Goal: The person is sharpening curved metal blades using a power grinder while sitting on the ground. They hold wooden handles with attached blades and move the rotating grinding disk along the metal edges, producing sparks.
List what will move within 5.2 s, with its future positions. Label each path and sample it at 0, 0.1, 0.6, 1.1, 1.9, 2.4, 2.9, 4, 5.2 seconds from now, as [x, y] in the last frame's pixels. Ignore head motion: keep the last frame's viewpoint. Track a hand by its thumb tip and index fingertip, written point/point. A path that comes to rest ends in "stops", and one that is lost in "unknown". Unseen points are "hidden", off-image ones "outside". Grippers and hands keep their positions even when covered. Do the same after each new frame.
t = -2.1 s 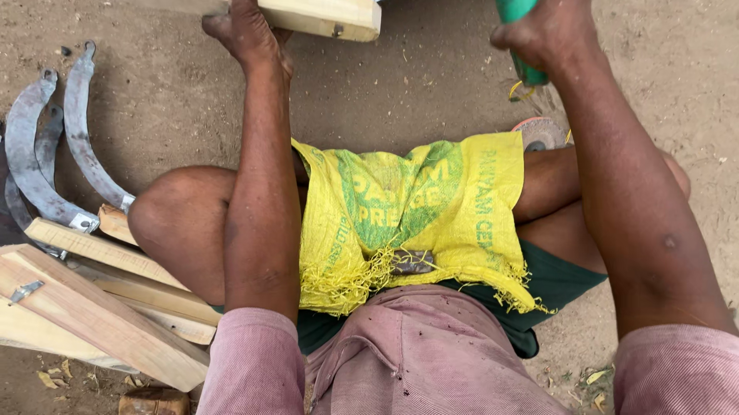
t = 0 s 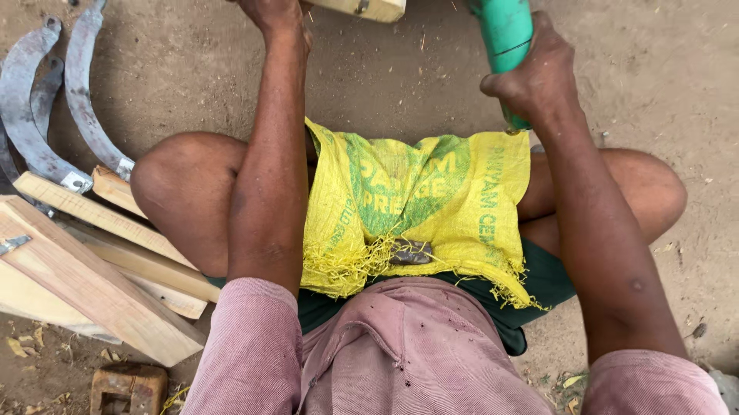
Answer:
green angle grinder: [503, 17] [521, 9] outside outside outside outside outside outside outside
wooden base with attached curved blade: [341, 5] outside outside outside outside outside outside outside outside
right hand: [488, 83]/[527, 26] [493, 71]/[534, 19] [475, 88]/[508, 31] [524, 29]/outside [546, 37]/outside [524, 66]/[550, 10] [505, 78]/[538, 12] [493, 81]/[528, 28] [511, 72]/[552, 13]

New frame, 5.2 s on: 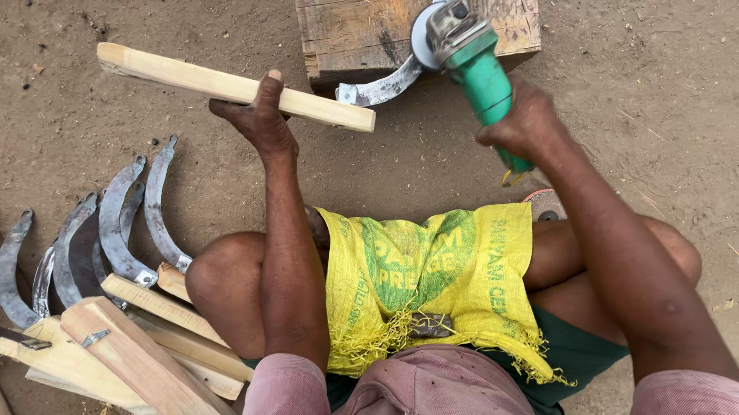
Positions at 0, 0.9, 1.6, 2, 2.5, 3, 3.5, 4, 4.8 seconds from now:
green angle grinder: [479, 74] [487, 42] [436, 98] [441, 87] [426, 106] [491, 17] [463, 65] [418, 98] [429, 90]
wooden base with attached curved blade: [245, 90] [249, 101] [250, 88] [239, 86] [241, 82] [237, 80] [217, 71] [238, 76] [242, 101]
left hand: [273, 79]/[217, 83] [254, 84]/[248, 88] [259, 73]/[233, 95] [265, 72]/[209, 84] [275, 72]/[206, 76] [275, 73]/[209, 70] [239, 52]/[154, 46] [243, 52]/[141, 34] [213, 72]/[124, 51]
right hand: [480, 142]/[506, 90] [503, 100]/[521, 40] [452, 159]/[471, 107] [440, 153]/[461, 108] [436, 163]/[451, 119] [495, 88]/[523, 36] [475, 136]/[481, 88] [438, 168]/[435, 129] [447, 158]/[445, 118]

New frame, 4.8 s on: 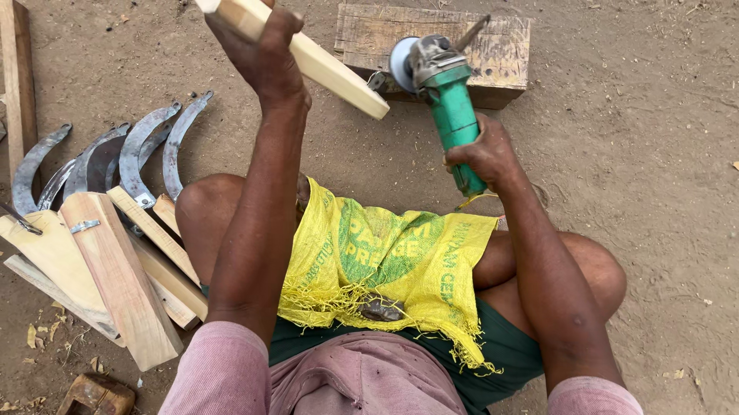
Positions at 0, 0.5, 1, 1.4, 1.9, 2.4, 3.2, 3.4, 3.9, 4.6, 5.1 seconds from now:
green angle grinder: [449, 101] [489, 86] [442, 119] [450, 110] [439, 126] [438, 120] [464, 107] [503, 99] [442, 112] [430, 126] [438, 113]
wooden base with attached curved blade: [303, 53] [326, 122] [364, 156] [362, 184] [355, 181] [359, 187] [362, 193] [362, 189] [364, 184] [363, 190] [360, 195]
left hand: [291, 21]/outside [305, 126]/[348, 104] [378, 196]/[354, 149] [372, 232]/[349, 169] [369, 232]/[345, 168] [373, 238]/[347, 176] [378, 250]/[349, 179] [379, 250]/[343, 180] [382, 248]/[344, 177] [378, 250]/[343, 178] [374, 254]/[344, 182]
right hand: [449, 161]/[456, 130] [475, 145]/[485, 123] [452, 175]/[462, 145] [452, 167]/[466, 127] [446, 175]/[464, 132] [440, 174]/[465, 127] [455, 160]/[482, 119] [483, 144]/[506, 110] [444, 155]/[465, 109] [451, 171]/[456, 119] [446, 172]/[461, 124]

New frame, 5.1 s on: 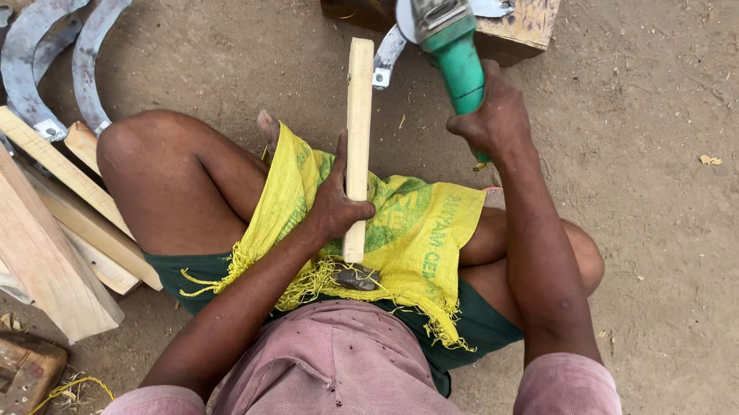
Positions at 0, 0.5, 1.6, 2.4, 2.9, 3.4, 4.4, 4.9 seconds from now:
green angle grinder: [456, 60] [451, 82] [463, 72] [459, 64] [510, 56] [444, 89] [570, 50] [455, 68]
wooden base with attached curved blade: [358, 148] [357, 145] [362, 149] [372, 162] [373, 166] [371, 164] [349, 59] outside
left hand: [369, 215]/[339, 130] [368, 202]/[341, 123] [379, 210]/[352, 138] [395, 220]/[356, 153] [398, 224]/[356, 151] [392, 216]/[353, 145] [369, 171]/[300, 25] outside
right hand: [454, 130]/[478, 76] [451, 135]/[472, 76] [451, 129]/[482, 71] [445, 121]/[481, 79] [478, 98]/[516, 63] [446, 146]/[464, 103] [528, 98]/[550, 71] [451, 132]/[461, 96]

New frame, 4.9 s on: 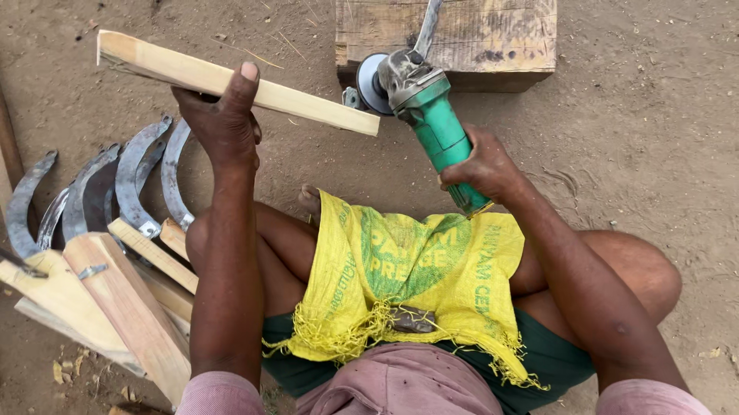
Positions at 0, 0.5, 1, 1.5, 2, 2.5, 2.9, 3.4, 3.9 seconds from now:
green angle grinder: [434, 122] [487, 30] [435, 114] [503, 32] [441, 125] [475, 90] [543, 84] [573, 57] [638, 33]
wooden base with attached curved blade: [242, 88] [220, 76] [208, 71] [205, 122] [360, 223] [374, 233] [359, 231] [223, 11] outside
left hand: [246, 72]/[200, 64] [230, 69]/[190, 51] [225, 65]/[183, 48] [285, 134]/[241, 95] [375, 249]/[372, 248] [387, 247]/[387, 248] [379, 216]/[334, 185] [320, 47]/outside outside
right hand: [445, 181]/[449, 143] [479, 99]/[508, 48] [442, 172]/[451, 132] [501, 98]/[523, 42] [461, 186]/[458, 144] [475, 151]/[496, 111] [515, 132]/[531, 107] [538, 114]/[548, 68] [574, 89]/[601, 49]

